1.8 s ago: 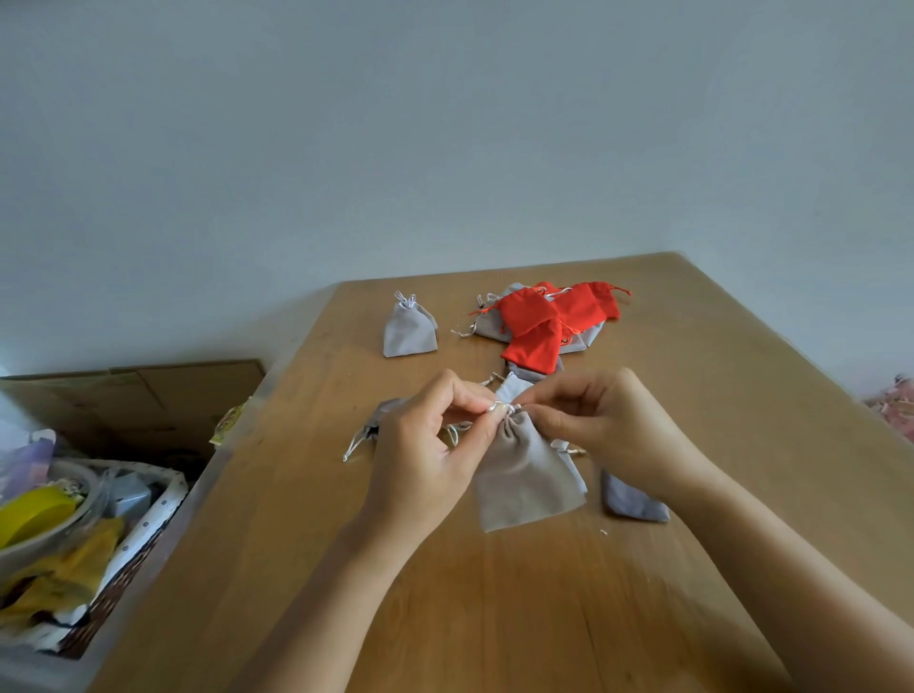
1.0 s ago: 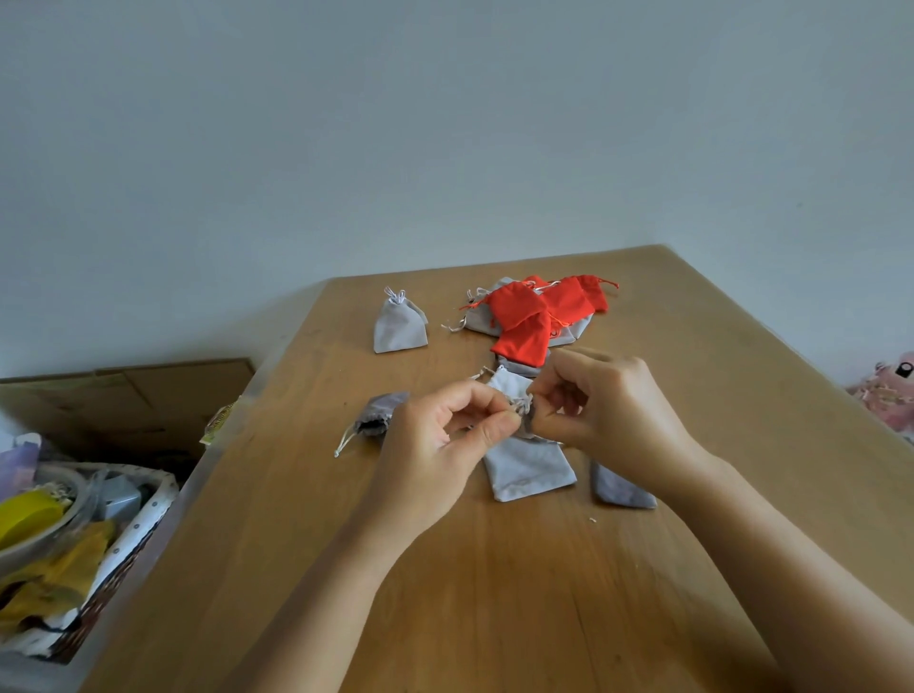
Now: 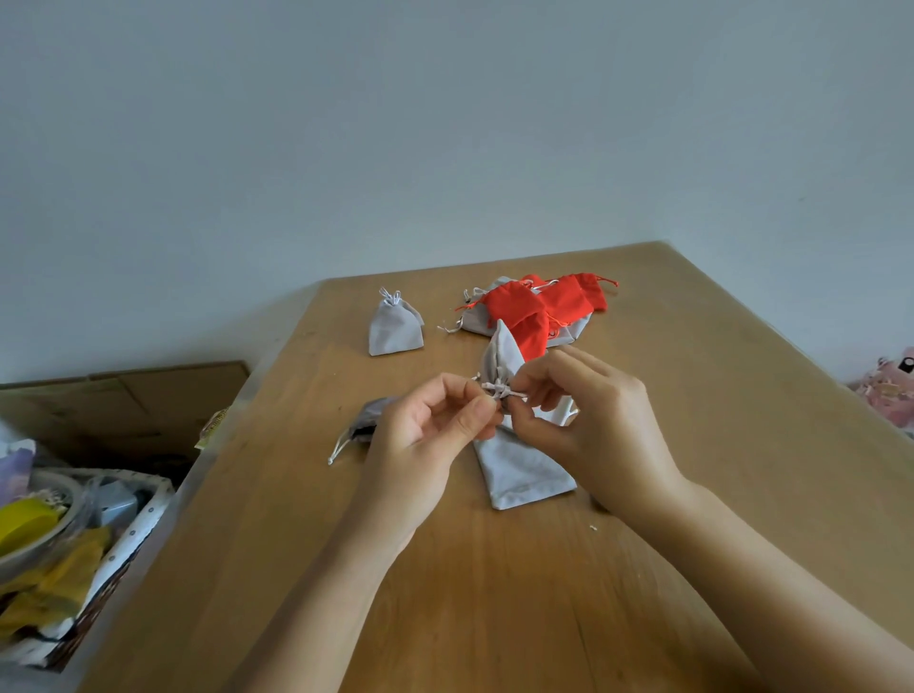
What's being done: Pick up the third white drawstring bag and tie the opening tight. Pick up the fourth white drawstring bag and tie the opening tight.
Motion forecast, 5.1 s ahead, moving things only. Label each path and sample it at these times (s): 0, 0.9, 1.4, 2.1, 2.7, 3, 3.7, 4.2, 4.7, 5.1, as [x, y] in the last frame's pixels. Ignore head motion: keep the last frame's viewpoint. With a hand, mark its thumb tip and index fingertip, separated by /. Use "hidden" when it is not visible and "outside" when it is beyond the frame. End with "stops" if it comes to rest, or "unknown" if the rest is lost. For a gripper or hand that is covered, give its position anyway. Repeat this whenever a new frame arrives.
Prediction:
light grey drawstring bag: [501, 360] [544, 433] [390, 323] [395, 342] [416, 337] [417, 324] [416, 306] stops
light grey drawstring bag: [554, 412] [554, 412] [554, 412] [554, 412] [520, 399] [521, 401] [522, 387] [535, 310] [492, 375] [504, 435]
left hand: [500, 399]/[496, 408] [522, 438]/[526, 441] [370, 322]/[375, 315] [378, 331]/[349, 316] [413, 334]/[373, 299] [415, 318]/[381, 287] [415, 285]/[378, 271] [526, 294]/[511, 330] [451, 340]/[471, 341] [451, 400]/[479, 385]
right hand: [517, 401]/[518, 393] [538, 392]/[532, 383] [572, 388]/[570, 383] [566, 394]/[567, 393] [515, 410]/[549, 385] [519, 409]/[550, 392] [518, 386]/[540, 390] [558, 299]/[569, 312] [526, 357]/[500, 365] [526, 358]/[501, 367]

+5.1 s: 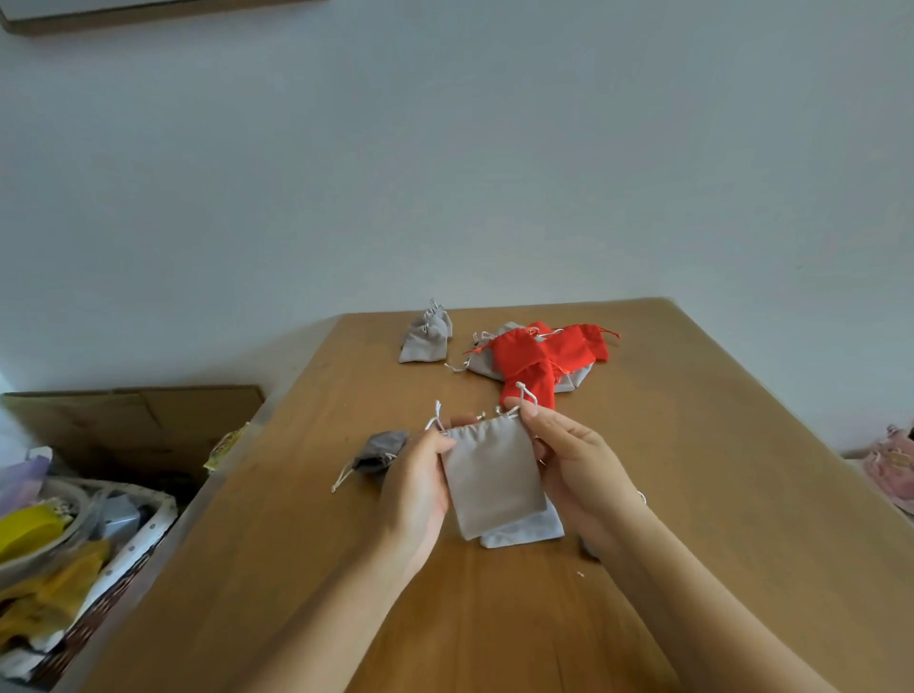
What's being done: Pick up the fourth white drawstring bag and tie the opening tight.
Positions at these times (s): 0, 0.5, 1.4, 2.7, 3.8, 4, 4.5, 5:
light grey drawstring bag: [493, 474] [481, 492] [473, 407] [497, 558] [480, 526] [488, 479] [509, 526] [494, 623]
left hand: [450, 439]/[478, 426] [442, 416]/[475, 438] [384, 391]/[392, 416] [487, 447]/[493, 474] [480, 432]/[488, 422] [467, 422]/[489, 457] [478, 426]/[490, 460] [504, 492]/[525, 543]
right hand: [522, 404]/[499, 411] [517, 419]/[495, 427] [604, 369]/[594, 385] [477, 456]/[482, 438] [499, 427]/[467, 458] [539, 406]/[519, 419] [543, 397]/[532, 423] [500, 426]/[477, 453]

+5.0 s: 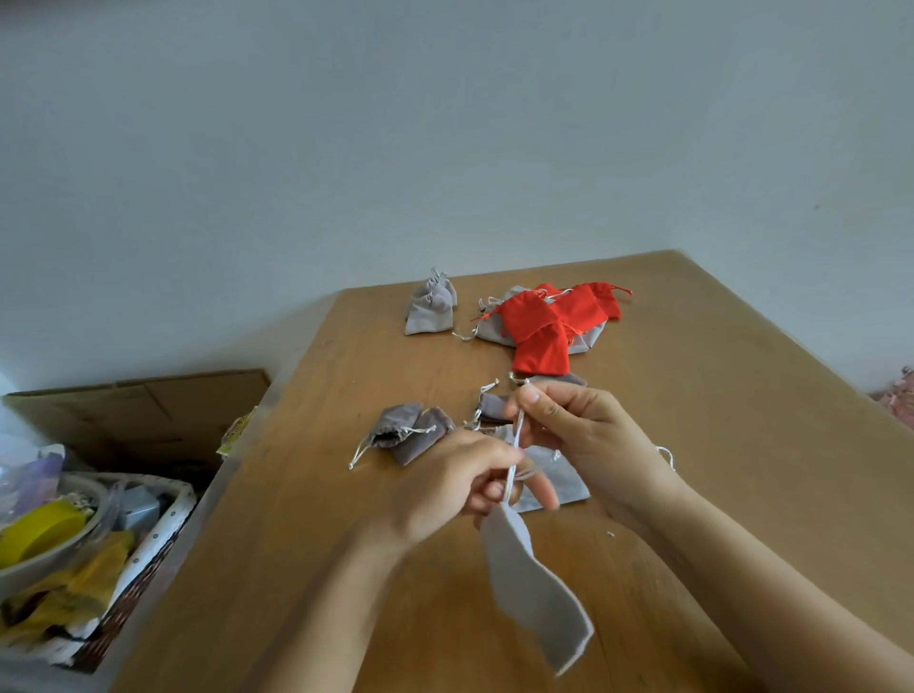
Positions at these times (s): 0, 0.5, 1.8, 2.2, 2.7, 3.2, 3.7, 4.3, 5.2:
light grey drawstring bag: [533, 589] [540, 486] [555, 500] [562, 503] [520, 508] [542, 467] [579, 465] [537, 489] [543, 445]
left hand: [533, 456]/[559, 506] [508, 421]/[534, 446] [499, 426]/[500, 431] [501, 428]/[490, 452] [510, 423]/[511, 412] [506, 431]/[502, 441] [534, 449]/[537, 457] [535, 442]/[541, 457] [517, 421]/[518, 434]
right hand: [523, 388]/[500, 418] [509, 425]/[502, 426] [525, 456]/[520, 436] [522, 416]/[523, 441] [522, 445]/[514, 449] [547, 407]/[545, 419] [559, 411]/[543, 409] [551, 423]/[554, 430] [562, 378]/[549, 379]

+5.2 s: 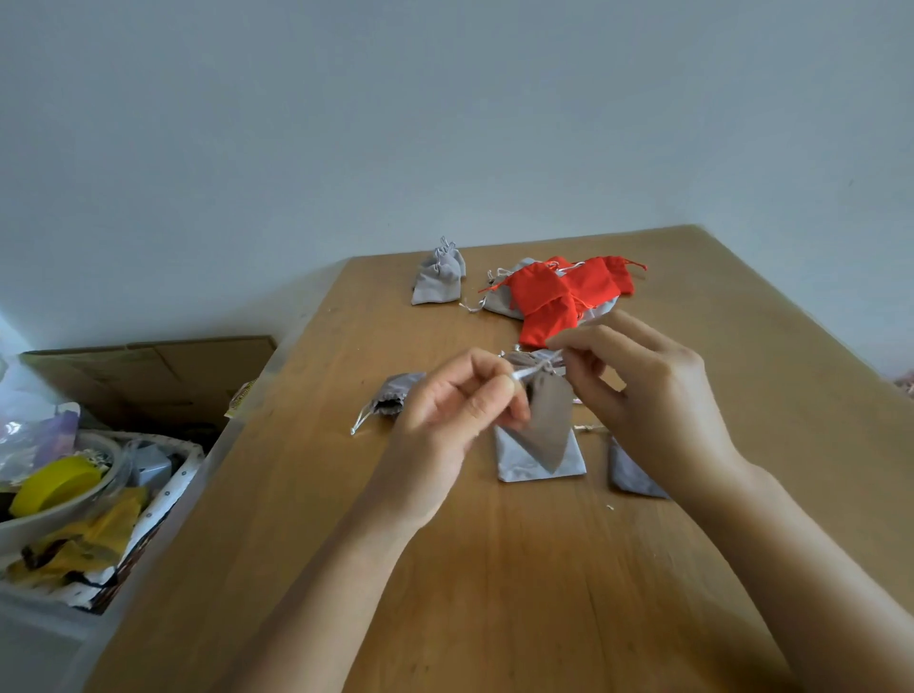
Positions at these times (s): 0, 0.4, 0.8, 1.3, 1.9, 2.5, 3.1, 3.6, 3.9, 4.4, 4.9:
light grey drawstring bag: [546, 414] [497, 441] [495, 447] [544, 492] [544, 461] [539, 441] [548, 419] [529, 406] [531, 408] [534, 410] [540, 423]
left hand: [519, 388]/[521, 401] [477, 350]/[479, 375] [467, 346]/[471, 369] [512, 426]/[517, 450] [506, 405]/[508, 428] [498, 392]/[509, 425] [500, 398]/[498, 400] [498, 410]/[489, 405] [502, 416]/[501, 405] [502, 406]/[515, 407] [512, 422]/[511, 405]
right hand: [569, 348]/[555, 348] [514, 387]/[519, 409] [513, 384]/[521, 396] [515, 395]/[511, 394] [515, 401]/[487, 386] [504, 400]/[493, 397] [509, 391]/[522, 403] [504, 409]/[495, 387] [499, 433]/[506, 406] [504, 428]/[512, 416] [524, 431]/[522, 428]

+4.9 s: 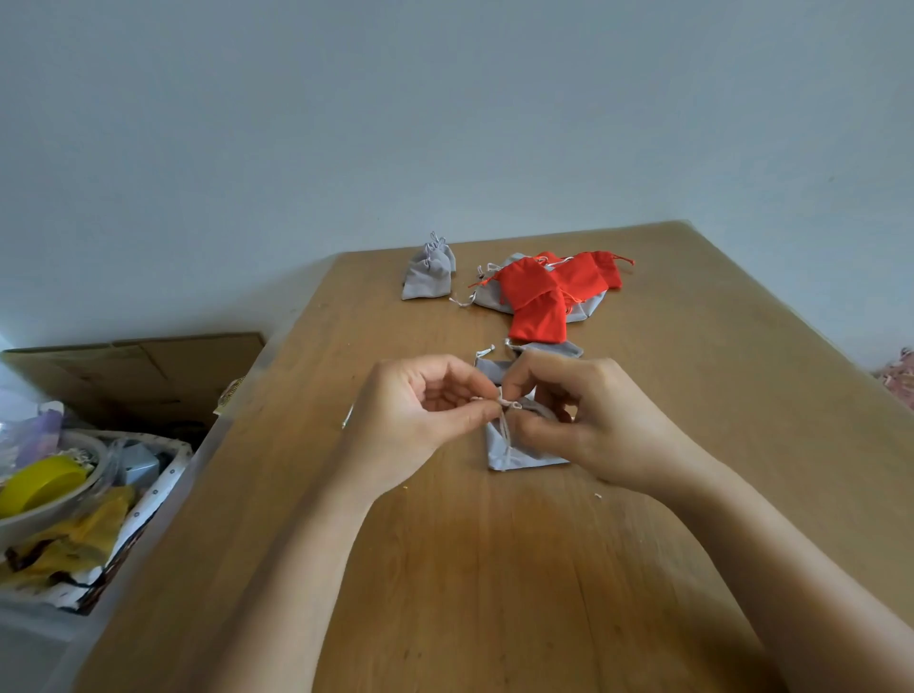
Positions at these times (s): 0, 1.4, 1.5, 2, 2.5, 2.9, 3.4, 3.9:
light grey drawstring bag: [528, 413] [523, 491] [526, 497] [507, 498] [503, 452] [471, 460] [459, 470] [478, 410]
left hand: [501, 413]/[500, 396] [518, 407]/[507, 400] [521, 412]/[512, 404] [503, 392]/[491, 396] [493, 370]/[479, 377] [482, 369]/[472, 373] [487, 369]/[476, 382] [464, 339]/[507, 363]
right hand: [513, 421]/[511, 419] [524, 422]/[524, 426] [520, 436]/[525, 432] [532, 447]/[521, 450] [516, 397]/[501, 398] [501, 406]/[484, 414] [496, 417]/[493, 420] [521, 371]/[516, 372]

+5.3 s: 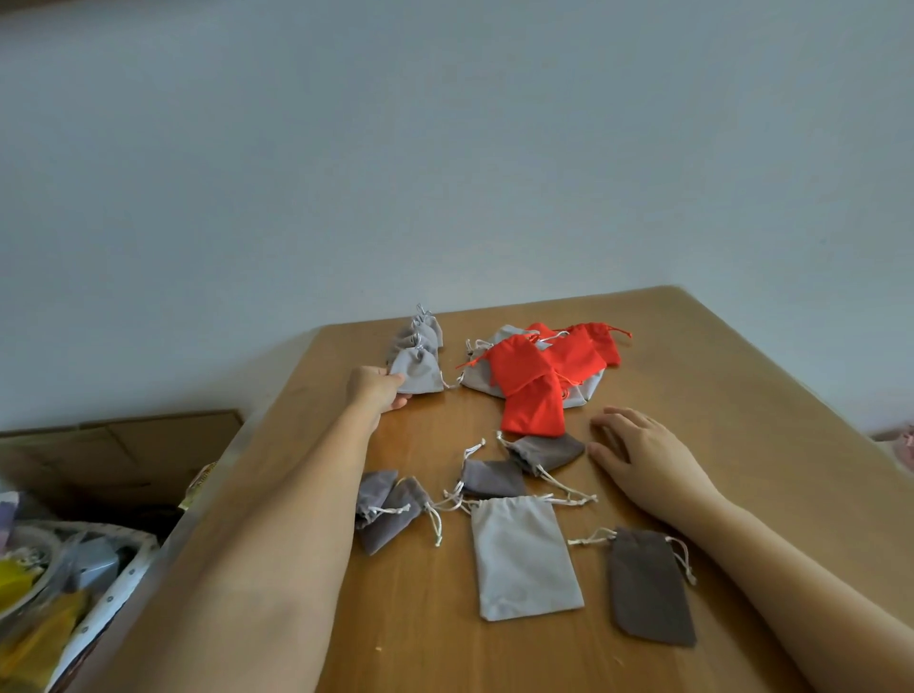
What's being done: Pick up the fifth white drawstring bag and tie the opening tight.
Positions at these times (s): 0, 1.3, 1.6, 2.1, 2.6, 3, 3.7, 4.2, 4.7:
light grey drawstring bag: [417, 372] [399, 398] stops
light grey drawstring bag: [524, 557] [529, 553] [576, 471] [491, 553] [407, 512] [427, 533] [462, 613] [451, 596] [440, 596]
dark grey drawstring pouch: [374, 496] [419, 564] [451, 658] stops
dark grey drawstring pouch: [396, 516] [453, 585] outside stops
left hand: [401, 376]/[397, 377] [444, 510]/[422, 497] [488, 497]/[483, 526] [413, 446]/[464, 451] [271, 409]/[292, 430] [319, 425]/[343, 474] [483, 566]/[476, 604] [470, 523]/[486, 558] [454, 537]/[477, 529]
right hand: [588, 440]/[590, 416] [526, 532]/[553, 529] [572, 444]/[586, 450] [476, 537]/[511, 514] [536, 496]/[539, 516] [550, 501]/[554, 522] [484, 535]/[488, 547] [471, 547]/[476, 533] [471, 555]/[474, 518]

